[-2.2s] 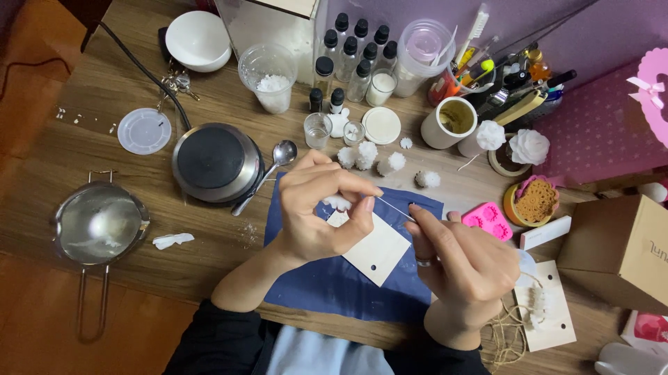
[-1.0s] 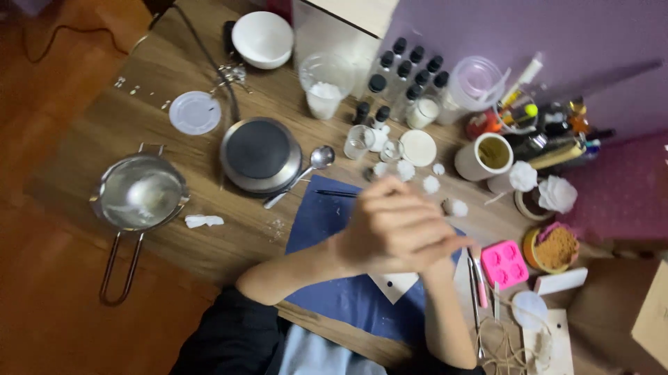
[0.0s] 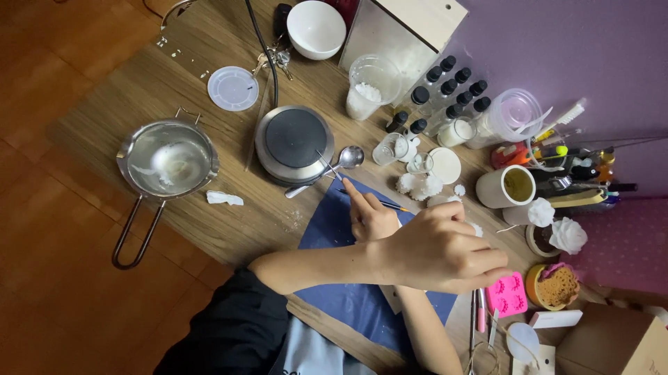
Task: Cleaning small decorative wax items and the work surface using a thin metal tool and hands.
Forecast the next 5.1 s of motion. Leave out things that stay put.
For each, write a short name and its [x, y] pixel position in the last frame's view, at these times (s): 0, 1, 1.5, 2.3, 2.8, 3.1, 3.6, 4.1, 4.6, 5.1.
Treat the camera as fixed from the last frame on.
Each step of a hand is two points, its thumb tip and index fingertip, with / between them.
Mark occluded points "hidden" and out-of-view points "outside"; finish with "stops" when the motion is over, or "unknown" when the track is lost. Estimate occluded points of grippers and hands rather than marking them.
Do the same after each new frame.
left hand: [504, 258]/[490, 263] [501, 256]/[483, 262] [495, 249]/[495, 257] [507, 257]/[478, 253] [503, 253]/[478, 251] [504, 254]/[479, 251] [475, 236]/[501, 227] [466, 226]/[518, 211] [492, 269]/[515, 228] [492, 272]/[511, 229]

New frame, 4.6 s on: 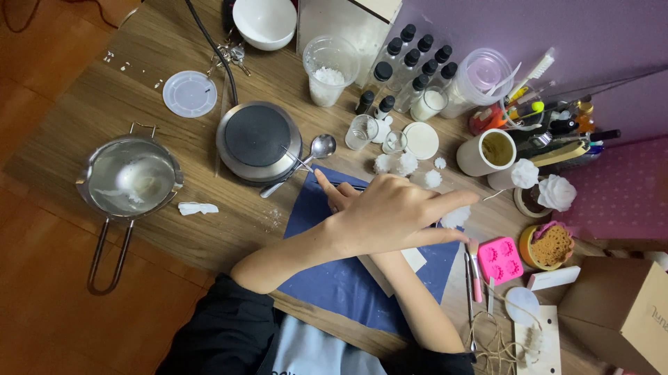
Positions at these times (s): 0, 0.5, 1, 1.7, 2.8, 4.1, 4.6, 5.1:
thin metal tool: [309, 169] [309, 168] [308, 168] [309, 167] [575, 204] [485, 219] stops
flat white wax flower: [455, 218] [453, 219] [451, 220] [451, 221] [437, 171] [449, 172] stops
left hand: [463, 238]/[479, 193] [463, 241]/[476, 194] [461, 240]/[468, 196] [466, 245]/[457, 204] [445, 194]/[472, 148] [427, 176]/[433, 171] stops
right hand: [327, 205]/[321, 171] [330, 208]/[319, 172] [332, 208]/[320, 174] [328, 207]/[322, 171] [586, 232]/[583, 221] [519, 236]/[508, 230] [530, 232]/[507, 224] [533, 240]/[505, 225]

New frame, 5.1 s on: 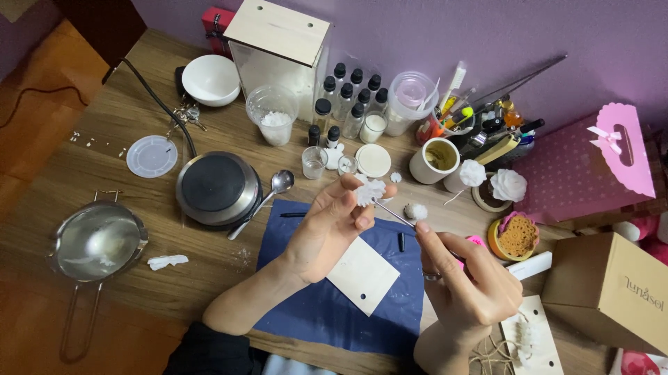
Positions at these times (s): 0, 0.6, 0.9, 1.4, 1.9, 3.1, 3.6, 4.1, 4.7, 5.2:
thin metal tool: [404, 221] [404, 222] [403, 224] [396, 221] [395, 219] [398, 217] [399, 219] [400, 221] [395, 210] [393, 212]
left hand: [351, 197]/[358, 189] [357, 204]/[363, 195] [361, 212]/[362, 208] [361, 209]/[359, 204] [364, 210]/[371, 181] [375, 204]/[378, 183] [374, 203]/[376, 191] [375, 203]/[378, 191] [368, 192]/[369, 175] [368, 189]/[368, 173]
right hand: [451, 234]/[423, 225] [440, 232]/[423, 226] [452, 234]/[421, 229] [450, 251]/[412, 223] [430, 235]/[410, 221] [415, 236]/[408, 219] [424, 237]/[415, 236] [419, 238]/[415, 230] [404, 225]/[396, 217] [404, 229]/[405, 227]

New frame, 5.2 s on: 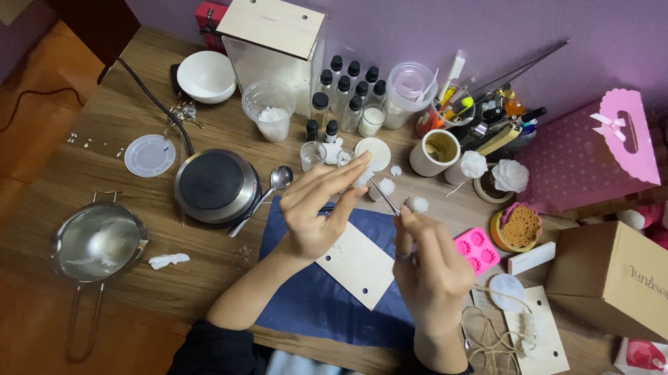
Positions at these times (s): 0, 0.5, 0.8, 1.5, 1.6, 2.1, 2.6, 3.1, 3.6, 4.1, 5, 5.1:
right hand: [402, 221]/[402, 219] [401, 227]/[398, 215] [405, 226]/[401, 217] [409, 213]/[410, 209] [409, 215]/[409, 210] [410, 215]/[405, 209] [399, 217]/[405, 209] [410, 220]/[411, 212] [403, 214]/[398, 203] [401, 215]/[404, 209] [405, 206]/[395, 207] [405, 204]/[399, 202]

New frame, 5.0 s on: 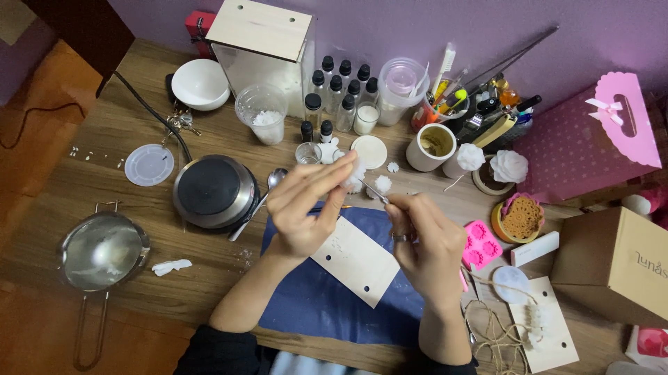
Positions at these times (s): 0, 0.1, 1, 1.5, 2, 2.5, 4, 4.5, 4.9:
left hand: [354, 177]/[354, 167] [353, 176]/[350, 164] [351, 182]/[351, 165] [349, 184]/[340, 164] [348, 180]/[345, 162] [349, 185]/[349, 166] [349, 169]/[350, 160] [352, 173]/[348, 153] [348, 174]/[346, 156]
right hand: [395, 202]/[385, 204] [393, 200]/[388, 198] [393, 212]/[390, 207] [390, 215]/[392, 207] [393, 221]/[390, 208] [390, 214]/[383, 215] [379, 204]/[373, 207] [390, 199]/[381, 192] [389, 209]/[383, 200]

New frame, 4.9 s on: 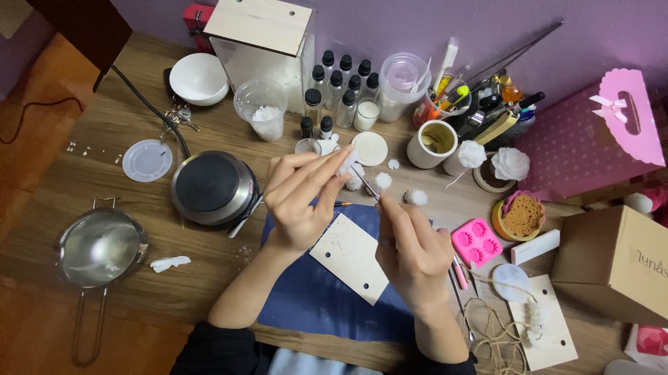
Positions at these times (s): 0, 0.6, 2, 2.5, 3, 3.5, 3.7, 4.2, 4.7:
thin metal tool: [373, 193] [373, 194] [376, 208] [382, 215] [383, 218] [380, 209] [385, 210] stops
flat white wax flower: [348, 162] [350, 169] [340, 206] [345, 225] [352, 227] [348, 216] stops
left hand: [349, 171]/[347, 152] [349, 177]/[349, 160] [360, 230]/[355, 178] [366, 241]/[367, 207] [364, 239]/[373, 216] [358, 226]/[368, 203] stops
right hand: [390, 206]/[383, 197] [386, 201]/[373, 200] [390, 198]/[383, 205] [391, 217]/[382, 210] [388, 215]/[386, 223] [384, 206]/[385, 212] [380, 210]/[389, 212] stops

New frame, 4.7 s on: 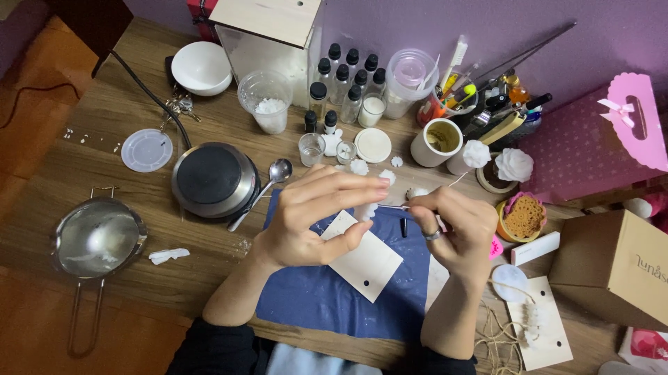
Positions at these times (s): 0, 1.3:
right hand: [405, 204]/[405, 211] [389, 217]/[400, 213]

